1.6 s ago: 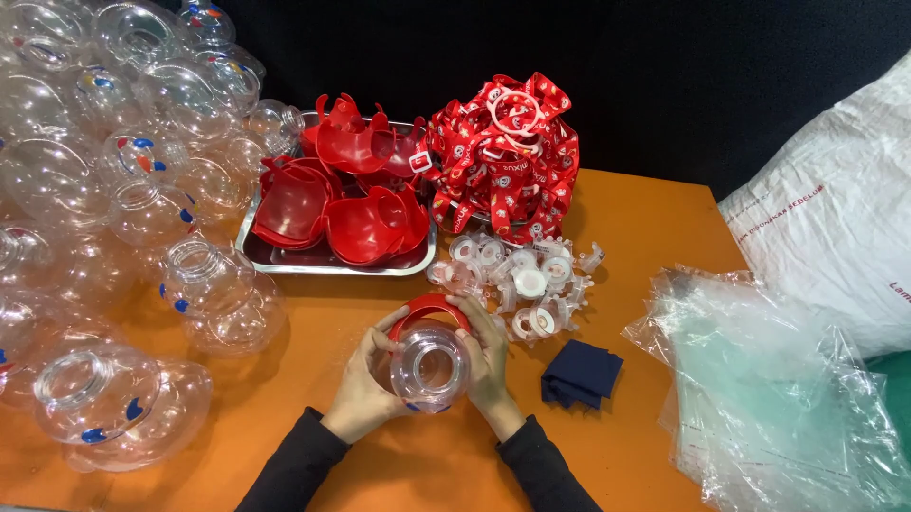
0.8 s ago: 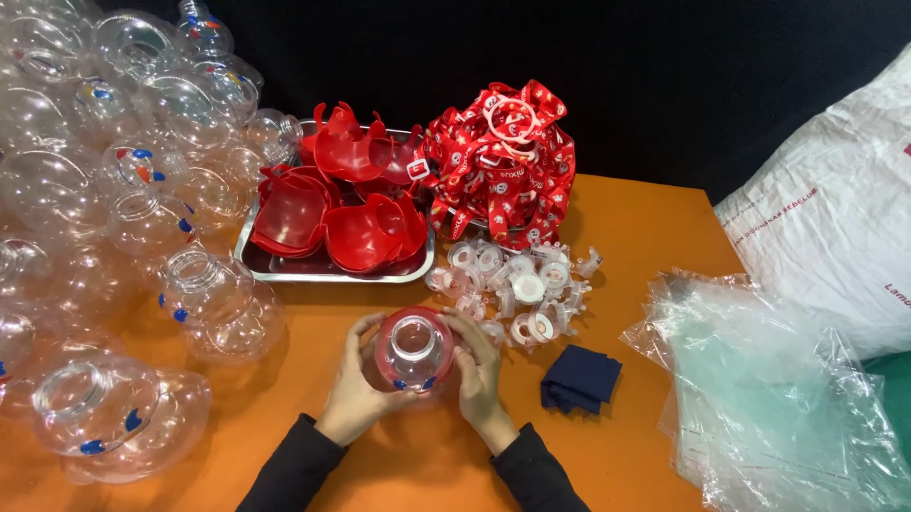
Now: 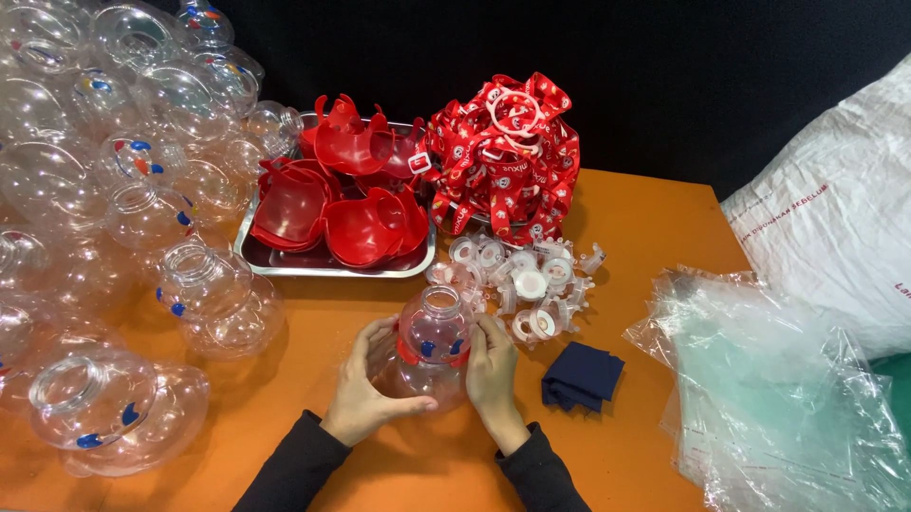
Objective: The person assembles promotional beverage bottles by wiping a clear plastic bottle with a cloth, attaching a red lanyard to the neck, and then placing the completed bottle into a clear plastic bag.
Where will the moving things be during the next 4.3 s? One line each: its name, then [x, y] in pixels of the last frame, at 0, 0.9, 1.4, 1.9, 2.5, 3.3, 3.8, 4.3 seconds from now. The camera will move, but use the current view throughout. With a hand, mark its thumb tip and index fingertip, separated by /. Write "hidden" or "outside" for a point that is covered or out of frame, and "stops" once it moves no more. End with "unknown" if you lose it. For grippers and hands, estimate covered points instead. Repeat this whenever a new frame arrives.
white crown-shaped bottle cap: hidden hidden [513, 359] [513, 359] [513, 359] [517, 365] [530, 351] [425, 316]
left hand: [434, 406]/[396, 320] [435, 407]/[391, 318] [425, 400]/[389, 324] [423, 394]/[401, 311] [425, 402]/[391, 305] [432, 384]/[404, 282] [445, 386]/[412, 298] [447, 383]/[408, 300]
right hand: [478, 326]/[461, 338] [476, 327]/[468, 311] [423, 382]/[442, 303] [420, 380]/[443, 303] [447, 365]/[464, 302] [510, 380]/[528, 369] [528, 375]/[543, 368] [437, 339]/[440, 313]

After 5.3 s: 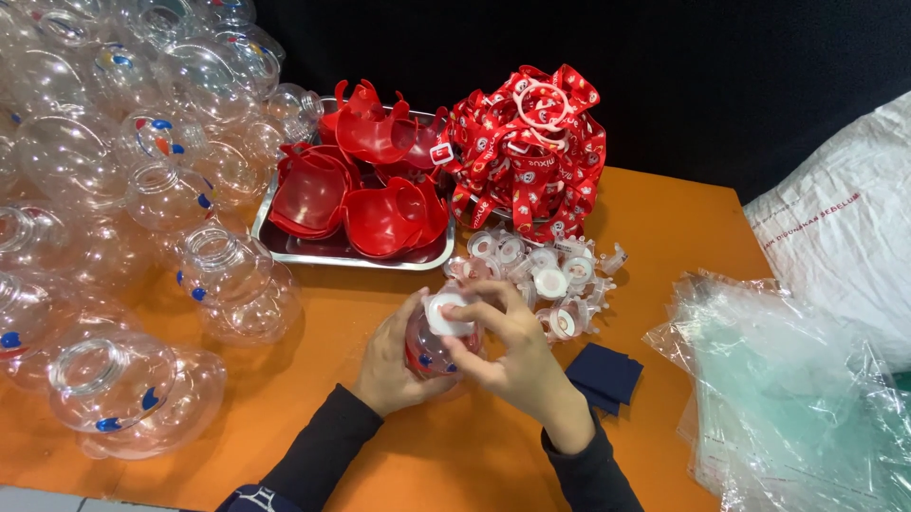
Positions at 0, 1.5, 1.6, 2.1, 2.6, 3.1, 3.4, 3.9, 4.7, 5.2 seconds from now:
clear plastic bottle with red cape: [434, 353] [434, 350] [434, 350] [441, 346] [442, 336] [450, 336] [435, 350] [443, 359] [445, 359] [430, 355]
white crown-shaped bottle cap: [451, 314] [454, 309] [455, 309] [456, 310] [451, 294] [457, 288] [434, 313] [453, 323] [457, 325] [450, 318]
navy blue cloth: [604, 377] [604, 377] [604, 377] [604, 377] [604, 377] [604, 377] [604, 377] [595, 374] [504, 352] [465, 386]
left hand: [466, 379]/[424, 291] [467, 375]/[418, 290] [467, 376]/[420, 290] [447, 377]/[412, 290] [442, 361]/[423, 294] [453, 389]/[433, 297] [446, 382]/[424, 303] [453, 391]/[430, 304] [453, 390]/[430, 301] [446, 380]/[426, 297]
right hand: [450, 343]/[450, 318] [444, 338]/[442, 304] [445, 338]/[446, 302] [465, 368]/[482, 301] [463, 358]/[478, 310] [460, 374]/[484, 305] [442, 393]/[465, 316] [543, 406]/[587, 351] [490, 355]/[496, 378] [468, 414]/[461, 350]

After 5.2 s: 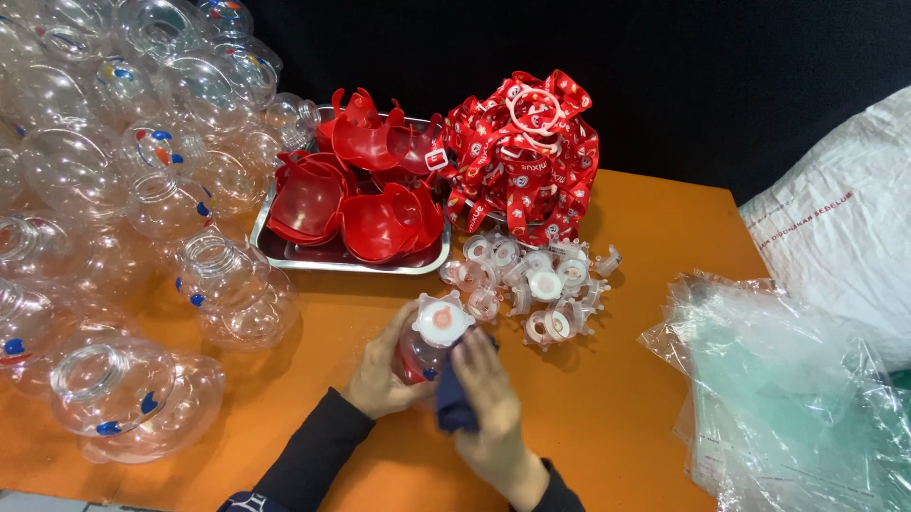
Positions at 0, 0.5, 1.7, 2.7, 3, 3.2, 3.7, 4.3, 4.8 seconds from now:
clear plastic bottle with red cape: [427, 357] [423, 350] [442, 361] [445, 371] [444, 373] [445, 370] [424, 368] [440, 369] [426, 359]
white crown-shaped bottle cap: [443, 320] [447, 317] [454, 326] [457, 332] [457, 334] [456, 333] [454, 334] [451, 336] [455, 317]
navy blue cloth: [458, 387] [438, 393] [502, 326] [460, 287] [487, 297] [504, 317] [463, 352] [487, 357] [459, 360]
left hand: [443, 382]/[423, 300] [446, 376]/[424, 299] [451, 392]/[433, 303] [451, 398]/[433, 300] [450, 400]/[441, 309] [453, 403]/[438, 305] [449, 396]/[437, 309] [450, 400]/[440, 309] [415, 391]/[434, 305]
right hand: [465, 415]/[457, 352] [422, 412]/[432, 366] [496, 353]/[494, 327] [458, 282]/[431, 285] [495, 296]/[491, 285] [516, 331]/[526, 304] [467, 373]/[430, 346] [490, 366]/[474, 335] [444, 391]/[411, 356]

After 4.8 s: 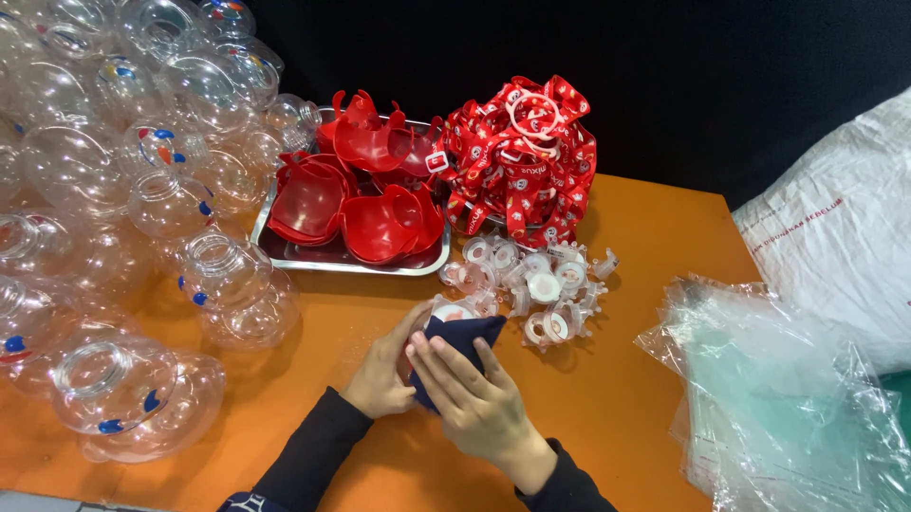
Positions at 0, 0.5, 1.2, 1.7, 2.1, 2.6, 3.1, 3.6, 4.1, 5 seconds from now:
clear plastic bottle with red cape: [424, 356] [441, 360] [441, 348] [441, 359] [444, 369] [445, 370] [446, 366] [444, 366] stops
white crown-shaped bottle cap: [453, 314] [455, 326] [456, 319] [451, 323] [456, 333] [458, 331] [458, 328] [456, 329] stops
navy blue cloth: [458, 353] [487, 396] [426, 373] [492, 306] [435, 294] [443, 288] [501, 302] [501, 316] [500, 338] [584, 365]
left hand: [413, 387]/[432, 302] [450, 390]/[436, 303] [438, 360]/[432, 300] [446, 389]/[432, 302] [452, 394]/[449, 327] [452, 392]/[449, 323] [448, 391]/[440, 304] [447, 392]/[440, 305] [448, 391]/[436, 300] [445, 393]/[417, 303]
right hand: [443, 386]/[410, 351] [476, 461]/[469, 402] [409, 403]/[399, 356] [492, 312]/[482, 287] [434, 289]/[405, 316] [447, 284]/[420, 300] [510, 300]/[494, 291] [510, 334]/[502, 320] [510, 378]/[498, 346] [589, 389]/[579, 342]

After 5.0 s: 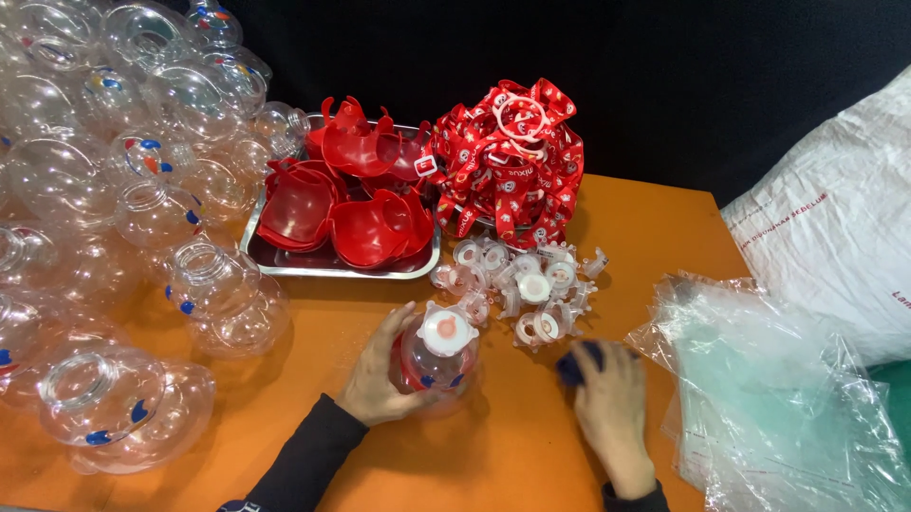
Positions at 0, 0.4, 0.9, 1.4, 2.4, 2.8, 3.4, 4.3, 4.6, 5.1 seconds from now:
navy blue cloth: [581, 364] [572, 370] [611, 382] stops
red lanyard with pink ring: [520, 125] [520, 125] [520, 125] [523, 121] [445, 164] [494, 251] [500, 289] [489, 213] [488, 200] [525, 201]
left hand: [443, 395]/[413, 307] [441, 394]/[420, 307] [437, 391]/[418, 318] [405, 378]/[404, 310] [375, 353]/[373, 297] [385, 310]/[339, 263] [477, 263]/[479, 243] [435, 101]/[429, 118] [460, 98]/[461, 96] [480, 122]/[481, 112]
right hand: [587, 388]/[576, 342] [556, 370]/[571, 333] [509, 184]/[518, 164] [509, 167]/[523, 129] [478, 216]/[494, 197] [540, 323]/[551, 308] [528, 380]/[538, 368] [523, 318]/[523, 314] [529, 320]/[532, 315] [566, 310]/[561, 308]

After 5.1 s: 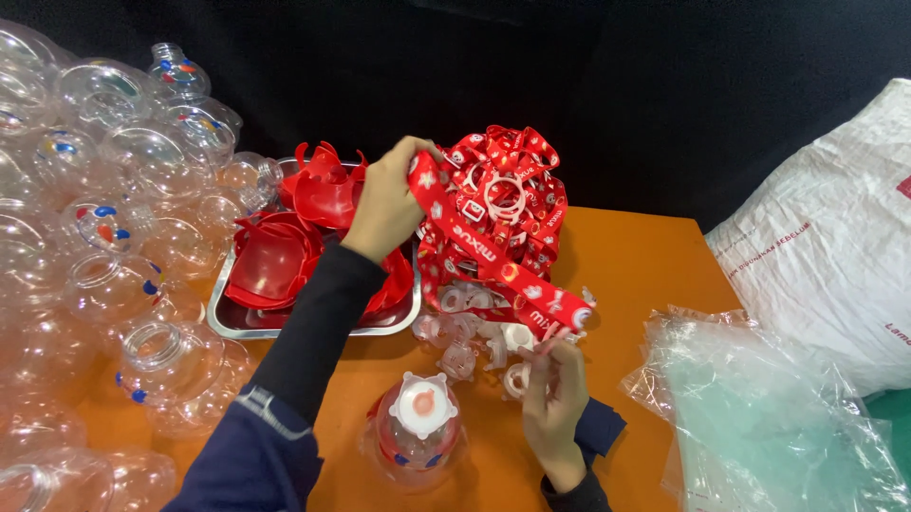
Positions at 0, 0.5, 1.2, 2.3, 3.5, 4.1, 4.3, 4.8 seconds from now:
red lanyard with pink ring: [487, 256] [414, 337] [432, 363] [384, 374] [374, 405] stops
left hand: [441, 171]/[441, 161] [309, 285]/[282, 258] [338, 378]/[345, 322] [390, 352]/[383, 324] [417, 438]/[408, 406] [408, 440]/[394, 405] [406, 439]/[388, 433] [438, 491]/[393, 391]
right hand: [540, 359]/[536, 355] [541, 383]/[535, 367] [494, 389]/[485, 389] [434, 341]/[429, 336] [468, 389]/[461, 372] [441, 438]/[451, 408] [440, 444]/[455, 418] [456, 432]/[461, 371]

